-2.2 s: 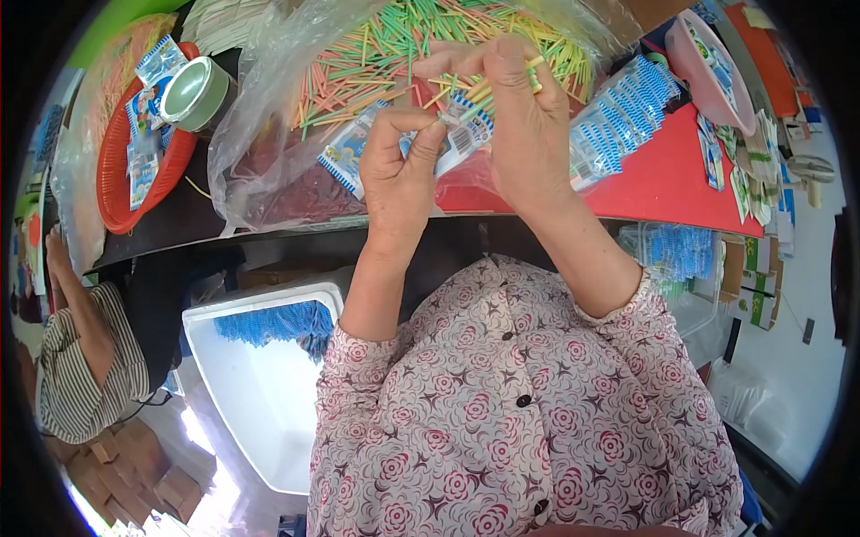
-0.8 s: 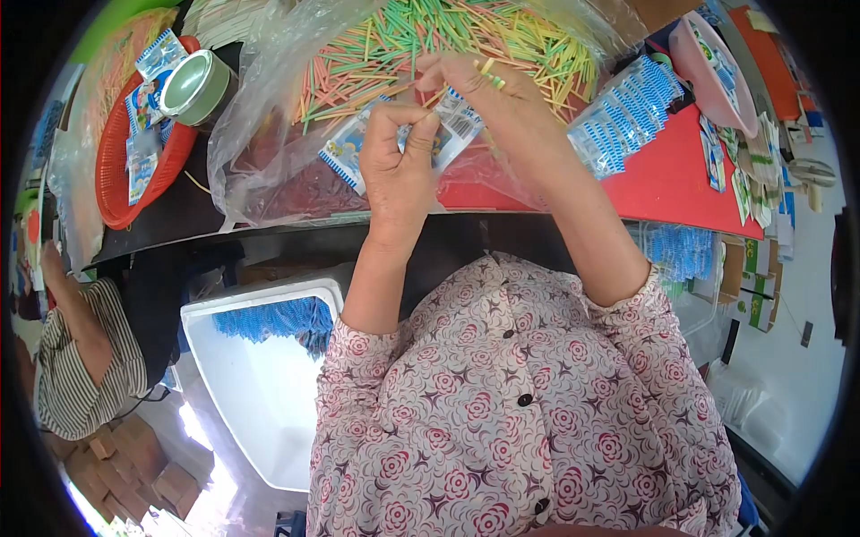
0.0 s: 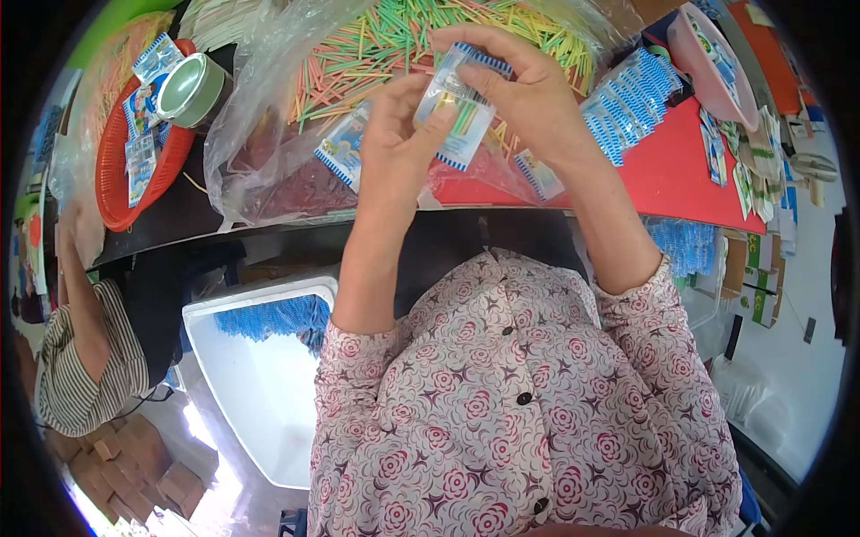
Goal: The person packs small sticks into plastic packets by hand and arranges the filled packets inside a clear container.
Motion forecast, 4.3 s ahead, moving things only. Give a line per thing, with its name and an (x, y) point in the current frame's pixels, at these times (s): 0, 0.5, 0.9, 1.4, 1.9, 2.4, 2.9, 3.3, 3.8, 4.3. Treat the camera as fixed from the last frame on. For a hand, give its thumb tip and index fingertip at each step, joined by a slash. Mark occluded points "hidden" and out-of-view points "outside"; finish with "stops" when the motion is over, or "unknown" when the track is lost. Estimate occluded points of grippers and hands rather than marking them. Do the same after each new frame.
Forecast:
blue and white plastic packet: (461, 105) (562, 145) (551, 167) (541, 169) (553, 160) stops
blue and white plastic packet: (343, 145) (343, 145) (343, 145) (375, 128) (377, 128) (394, 123) (406, 122) (396, 119) (360, 122) (353, 125)
bunch of colored sticks: (460, 115) (559, 142) (548, 166) hidden hidden hidden hidden hidden (552, 160) (552, 160)
left hand: (445, 105)/(435, 101) (436, 124)/(424, 100) (365, 139)/(347, 122) (353, 130)/(344, 122) (356, 126)/(349, 123) (383, 124)/(369, 106) (400, 127)/(391, 106) (394, 123)/(385, 121) (349, 129)/(340, 135) (338, 130)/(335, 138)
right hand: (457, 75)/(441, 36) (555, 114)/(552, 97) (554, 158)/(550, 138) (543, 151)/(536, 135) (420, 113)/(422, 103) (416, 104)/(413, 104) (420, 105)/(422, 108) (402, 95)/(408, 99) (427, 24)/(451, 31) (399, 35)/(437, 29)

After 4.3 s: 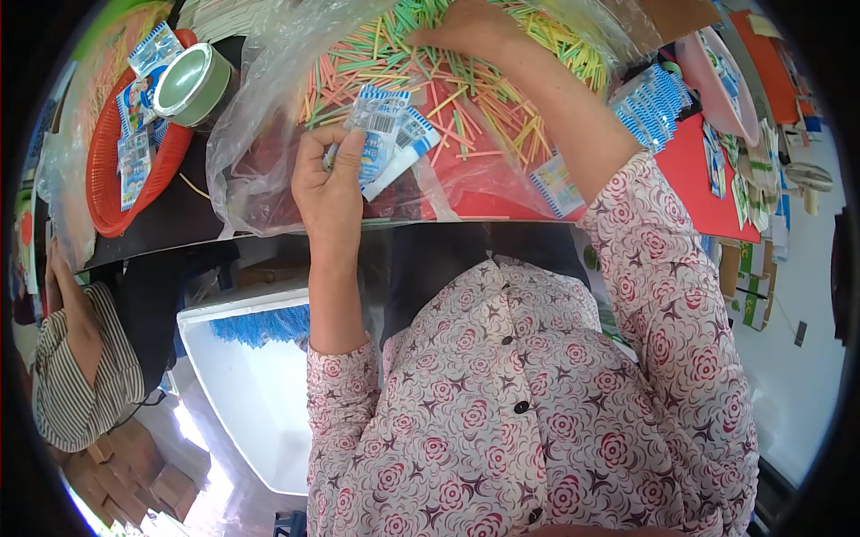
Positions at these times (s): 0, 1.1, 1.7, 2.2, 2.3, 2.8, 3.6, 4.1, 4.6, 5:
blue and white plastic packet: (375, 132) (379, 135) (375, 135) (376, 135) (380, 132) (409, 113) (486, 20) (462, 45) (448, 36) (498, 70)
bunch of colored sticks: hidden (433, 27) (473, 26) (469, 54) (470, 45) (512, 21) (494, 55) (511, 39) (495, 48) (564, 37)
right hand: (419, 36)/(457, 32) (432, 41)/(445, 42) (485, 37)/(492, 31) (471, 70)/(483, 53) (475, 63)/(485, 51) (506, 36)/(500, 37) (475, 71)/(469, 84) (491, 19)/(480, 18) (464, 46)/(455, 38) (532, 36)/(516, 41)

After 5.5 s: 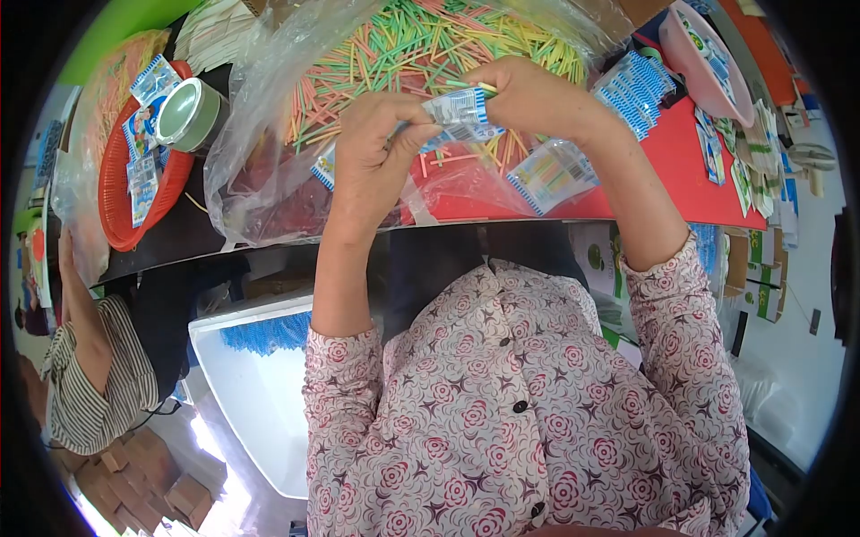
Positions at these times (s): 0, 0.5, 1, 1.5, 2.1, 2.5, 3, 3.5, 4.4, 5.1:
blue and white plastic packet: (450, 118) (433, 132) (437, 127) (445, 133) (432, 125) (449, 119) (451, 123) (549, 173) (528, 190) (566, 160)
blue and white plastic packet: (325, 168) (325, 168) (325, 168) (325, 168) (325, 168) (325, 168) (325, 168) (325, 168) (371, 151) (388, 139)
bunch of colored sticks: (484, 89) (461, 91) (508, 55) (483, 67) (436, 119) (448, 134) (456, 135) (547, 172) hidden hidden
left hand: (434, 130)/(423, 119) (418, 129)/(410, 119) (423, 128)/(416, 124) (434, 130)/(427, 125) (417, 118)/(411, 115) (431, 116)/(424, 107) (447, 121)/(432, 96) (382, 149)/(370, 127) (353, 147)/(346, 144) (388, 146)/(370, 117)
right hand: (474, 111)/(457, 104) (457, 112)/(438, 107) outside/(473, 28) (468, 33)/(430, 75) (434, 76)/(414, 56) (442, 85)/(419, 51) (454, 110)/(448, 87) (558, 169)/(560, 135) (509, 155)/(496, 146) (417, 129)/(411, 127)

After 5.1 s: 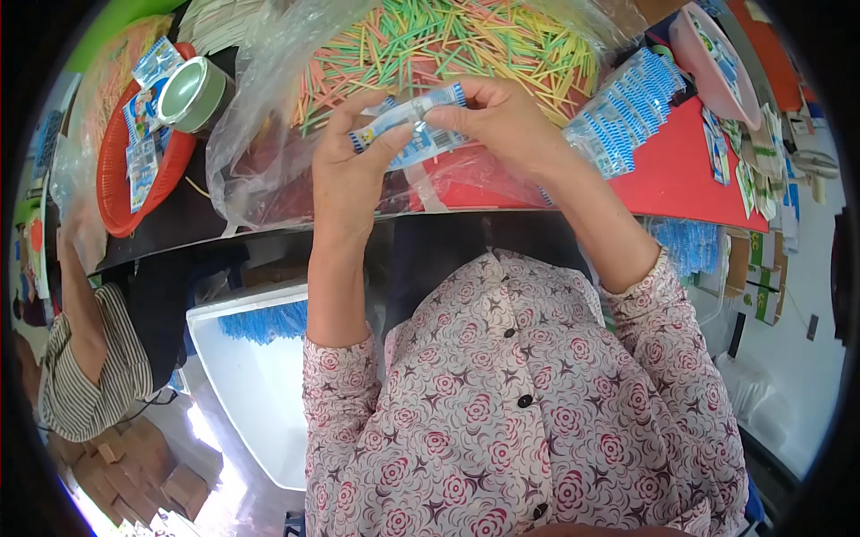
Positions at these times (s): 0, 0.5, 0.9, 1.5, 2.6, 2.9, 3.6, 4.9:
blue and white plastic packet: (408, 117) (435, 123) (424, 111) (417, 111) (404, 70) (407, 76) (425, 72) (467, 118)
bunch of colored sticks: hidden hidden hidden (486, 27) (466, 51) (466, 52) (475, 71) (529, 70)
left hand: (401, 128)/(383, 99) (417, 123)/(409, 119) (400, 120)/(394, 121) (393, 117)/(393, 122) (401, 74)/(413, 53) (410, 78)/(420, 54) (408, 82)/(419, 64) (433, 118)/(430, 110)
right hand: (431, 113)/(425, 110) (447, 91)/(446, 95) (497, 32)/(500, 17) (497, 36)/(493, 23) (436, 55)/(431, 46) (443, 50)/(433, 47) (454, 67)/(438, 74) (541, 48)/(496, 49)

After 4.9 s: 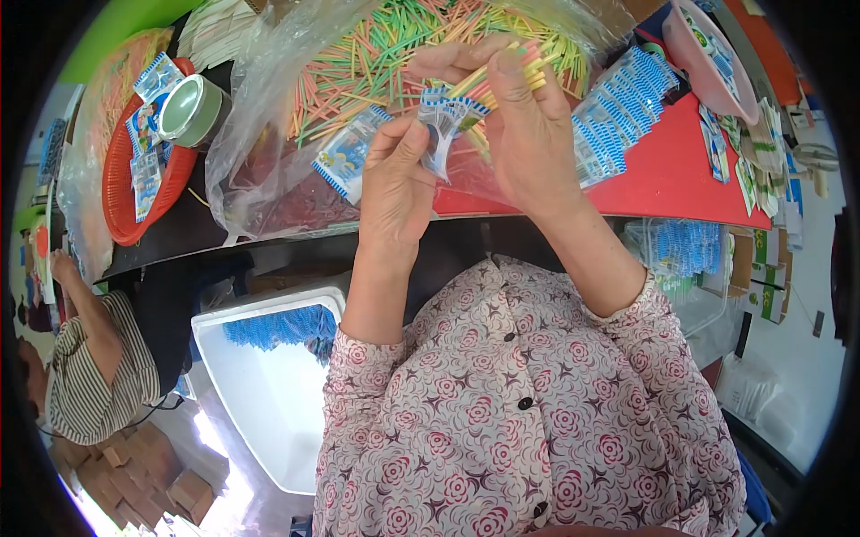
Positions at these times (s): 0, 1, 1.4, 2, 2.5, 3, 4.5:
blue and white plastic packet: (443, 128) (436, 141) (429, 129) (428, 141) (559, 159) (548, 172) (555, 161)
blue and white plastic packet: (345, 156) (345, 156) (345, 156) (345, 156) (345, 156) (376, 139) (398, 136)
bunch of colored sticks: (500, 77) (471, 82) (423, 138) (431, 156) (558, 163) (549, 177) (551, 169)
left hand: (416, 128)/(414, 121) (409, 120)/(419, 113) (394, 116)/(403, 107) (408, 118)/(412, 110) (433, 130)/(434, 115) (364, 140)/(350, 132) (383, 131)/(382, 131)
right hand: (510, 53)/(467, 58) (450, 79)/(422, 89) (443, 66)/(411, 59) (431, 121)/(415, 70) (569, 134)/(557, 99) (576, 158)/(557, 140) (452, 53)/(447, 44)

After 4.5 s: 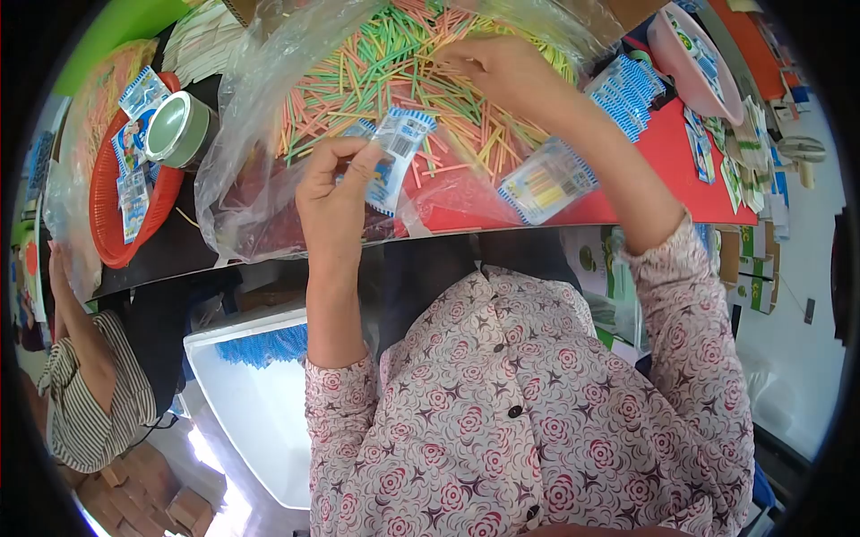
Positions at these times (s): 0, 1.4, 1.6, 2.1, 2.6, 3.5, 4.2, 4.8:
blue and white plastic packet: (392, 157) (368, 147) (358, 140) (367, 107) (367, 110) (365, 116) (339, 139) (340, 156)
bunch of colored sticks: hidden (421, 36) (420, 28) (433, 69) (423, 81) (457, 61) (440, 86) (405, 104)
left hand: (376, 151)/(375, 151) (350, 146)/(352, 146) (335, 143)/(337, 137) (369, 101)/(388, 78) (366, 107)/(384, 87) (357, 106)/(364, 90) (311, 149)/(315, 143) (317, 159)/(322, 154)
right hand: (444, 68)/(438, 59) (437, 47)/(412, 21) (430, 32)/(414, 13) (411, 72)/(397, 68) (397, 91)/(387, 81) (421, 72)/(411, 70) (422, 107)/(433, 91) (418, 127)/(418, 110)

